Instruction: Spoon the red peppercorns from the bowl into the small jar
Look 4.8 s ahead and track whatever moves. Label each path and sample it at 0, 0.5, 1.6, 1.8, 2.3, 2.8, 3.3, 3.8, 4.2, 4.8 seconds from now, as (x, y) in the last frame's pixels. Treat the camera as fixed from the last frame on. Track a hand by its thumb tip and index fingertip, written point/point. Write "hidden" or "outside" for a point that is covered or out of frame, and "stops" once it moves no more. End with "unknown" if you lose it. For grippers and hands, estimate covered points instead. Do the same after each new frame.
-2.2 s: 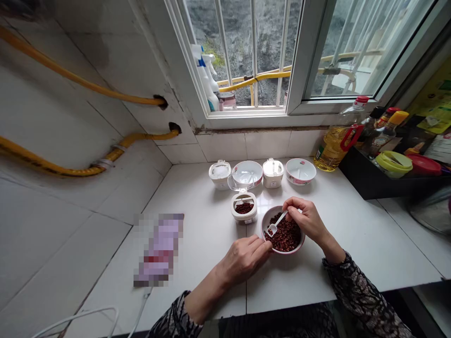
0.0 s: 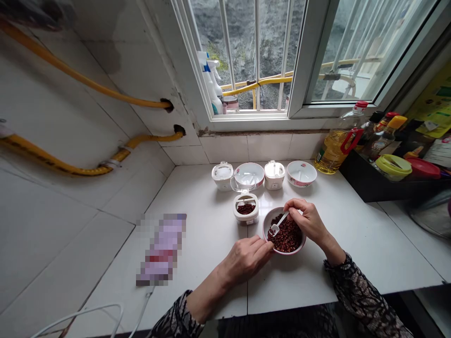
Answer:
small white plastic spoon: (278, 223) (278, 222) (278, 218) (275, 229) (278, 225) (272, 214) (253, 208) (276, 223) (277, 228) (280, 226)
right hand: (291, 209)/(285, 215) (290, 207)/(285, 211) (291, 208)/(284, 213) (284, 217)/(278, 224) (290, 210)/(285, 213) (285, 202)/(282, 205) (273, 211)/(261, 212) (284, 214)/(279, 220) (288, 212)/(283, 216) (290, 212)/(285, 216)

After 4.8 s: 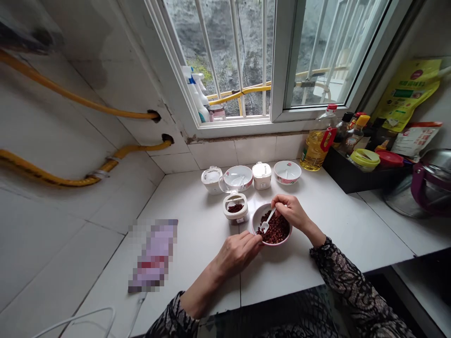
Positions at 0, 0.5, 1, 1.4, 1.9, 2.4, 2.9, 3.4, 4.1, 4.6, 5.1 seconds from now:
small white plastic spoon: (268, 221) (269, 221) (269, 223) (268, 231) (271, 219) (266, 205) (239, 202) (266, 223) (268, 226) (270, 219) (259, 202)
right hand: (276, 206)/(272, 210) (275, 207)/(272, 211) (276, 207)/(273, 209) (274, 214)/(271, 220) (277, 204)/(273, 207) (278, 196)/(274, 197) (251, 200)/(244, 205) (268, 206)/(265, 212) (270, 208)/(267, 216) (273, 202)/(271, 205) (269, 193)/(266, 194)

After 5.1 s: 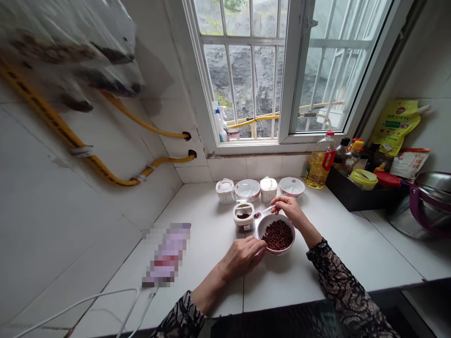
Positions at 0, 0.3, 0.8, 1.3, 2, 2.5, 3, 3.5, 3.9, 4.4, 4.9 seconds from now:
small white plastic spoon: (264, 211) (251, 207) (273, 229) (272, 231) (259, 209) (264, 215) (271, 238) (274, 228) (273, 229) (259, 210) (259, 210)
right hand: (274, 204)/(271, 204) (263, 205)/(258, 206) (275, 213)/(272, 219) (276, 216)/(273, 219) (272, 203)/(268, 204) (274, 205)/(268, 209) (270, 221)/(269, 229) (278, 211)/(274, 216) (277, 211)/(273, 217) (272, 204)/(267, 205) (272, 205)/(266, 208)

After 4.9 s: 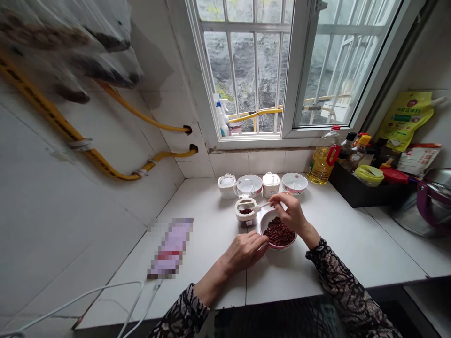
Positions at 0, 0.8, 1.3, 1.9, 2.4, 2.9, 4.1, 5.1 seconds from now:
small white plastic spoon: (262, 206) (273, 223) (274, 223) (267, 210) (256, 205) (270, 231) (262, 203) (271, 228)
right hand: (275, 201)/(269, 204) (279, 208)/(276, 213) (278, 208)/(274, 214) (278, 202)/(273, 203) (270, 203)/(263, 206) (272, 215)/(269, 223) (274, 198)/(270, 199) (275, 213)/(271, 218)

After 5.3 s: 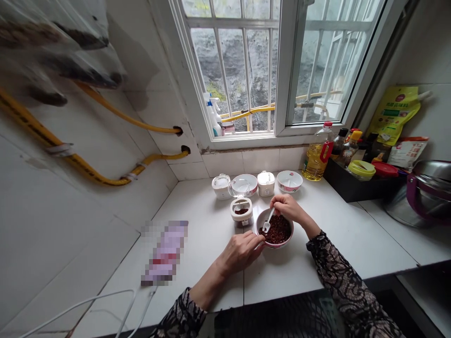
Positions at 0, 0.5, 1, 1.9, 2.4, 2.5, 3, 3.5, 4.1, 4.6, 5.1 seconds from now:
small white plastic spoon: (268, 221) (265, 225) (269, 222) (270, 219) (269, 219) (269, 218) (253, 201) (268, 210) (268, 218) (269, 215) (259, 204)
right hand: (275, 206)/(271, 209) (269, 211)/(265, 217) (275, 207)/(270, 210) (276, 206)/(270, 209) (276, 206)/(271, 208) (276, 205)/(272, 207) (265, 198)/(261, 198) (274, 200)/(269, 203) (276, 205)/(271, 207) (277, 203)/(272, 204) (268, 197)/(266, 198)

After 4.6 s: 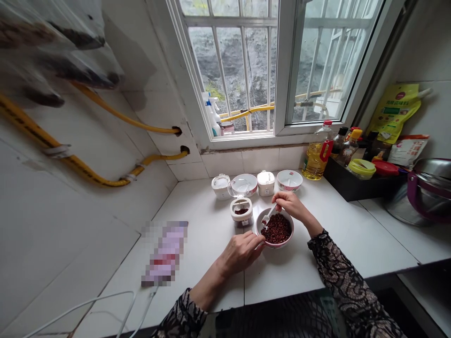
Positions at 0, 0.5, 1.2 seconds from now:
small white plastic spoon: (268, 215) (259, 204) (256, 204)
right hand: (276, 202)/(272, 204) (268, 196)/(266, 198) (270, 199)/(262, 200)

